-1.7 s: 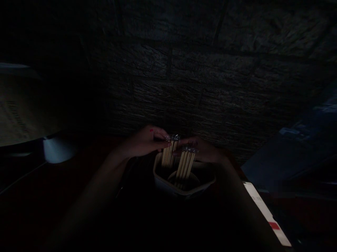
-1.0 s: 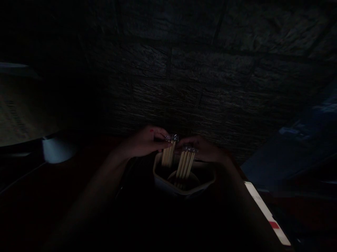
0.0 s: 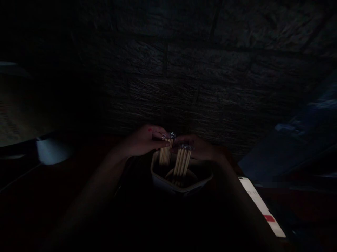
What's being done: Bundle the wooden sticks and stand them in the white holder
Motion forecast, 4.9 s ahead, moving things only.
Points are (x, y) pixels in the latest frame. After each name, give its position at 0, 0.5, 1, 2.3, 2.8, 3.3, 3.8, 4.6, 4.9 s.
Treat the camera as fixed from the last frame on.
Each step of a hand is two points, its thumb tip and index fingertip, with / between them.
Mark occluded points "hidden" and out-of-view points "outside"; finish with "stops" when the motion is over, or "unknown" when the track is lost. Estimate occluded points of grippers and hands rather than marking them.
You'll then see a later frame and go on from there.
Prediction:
left hand: (170, 145)/(171, 141) (170, 145)/(172, 142) (170, 145)/(174, 145) (170, 146)/(167, 149) (166, 148)/(170, 142) (167, 145)/(169, 144) (168, 145)/(168, 146) (164, 147)/(165, 148) (165, 147)/(165, 147)

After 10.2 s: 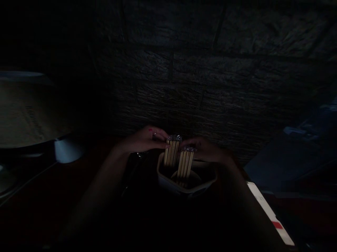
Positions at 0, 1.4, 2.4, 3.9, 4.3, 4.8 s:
left hand: (169, 148)/(172, 142) (173, 149)/(176, 145) (163, 124)/(160, 122) (166, 148)/(166, 145) (168, 149)/(168, 145) (168, 150)/(168, 148)
right hand: (182, 154)/(176, 151) (180, 155)/(176, 153) (195, 136)/(191, 138) (184, 154)/(178, 146) (183, 155)/(176, 146) (178, 155)/(173, 148)

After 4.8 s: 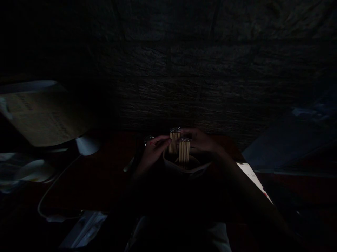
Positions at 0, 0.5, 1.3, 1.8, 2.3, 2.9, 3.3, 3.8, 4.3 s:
left hand: (171, 141)/(171, 138) (171, 141)/(171, 140) (172, 144)/(172, 142) (173, 145)/(173, 140) (174, 145)/(174, 141) (175, 146)/(175, 140) (176, 146)/(175, 140) (175, 146)/(175, 138) (171, 142)/(170, 140)

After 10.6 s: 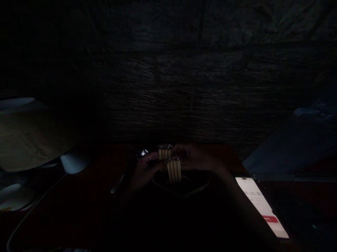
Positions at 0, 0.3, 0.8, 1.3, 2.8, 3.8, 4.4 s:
bundle of wooden sticks with metal tips: (165, 155) (165, 155) (165, 155) (165, 155) (166, 156) (164, 162) (164, 162)
left hand: (167, 159)/(167, 154) (166, 159)/(166, 154) (166, 159)/(166, 154) (164, 159)/(165, 155) (161, 158)/(162, 156) (156, 180)/(159, 172) (169, 173)/(173, 168)
right hand: (175, 162)/(171, 157) (172, 157)/(168, 153) (172, 157)/(169, 155) (174, 157)/(169, 156) (170, 161)/(162, 156) (189, 153)/(185, 152) (176, 176)/(173, 170)

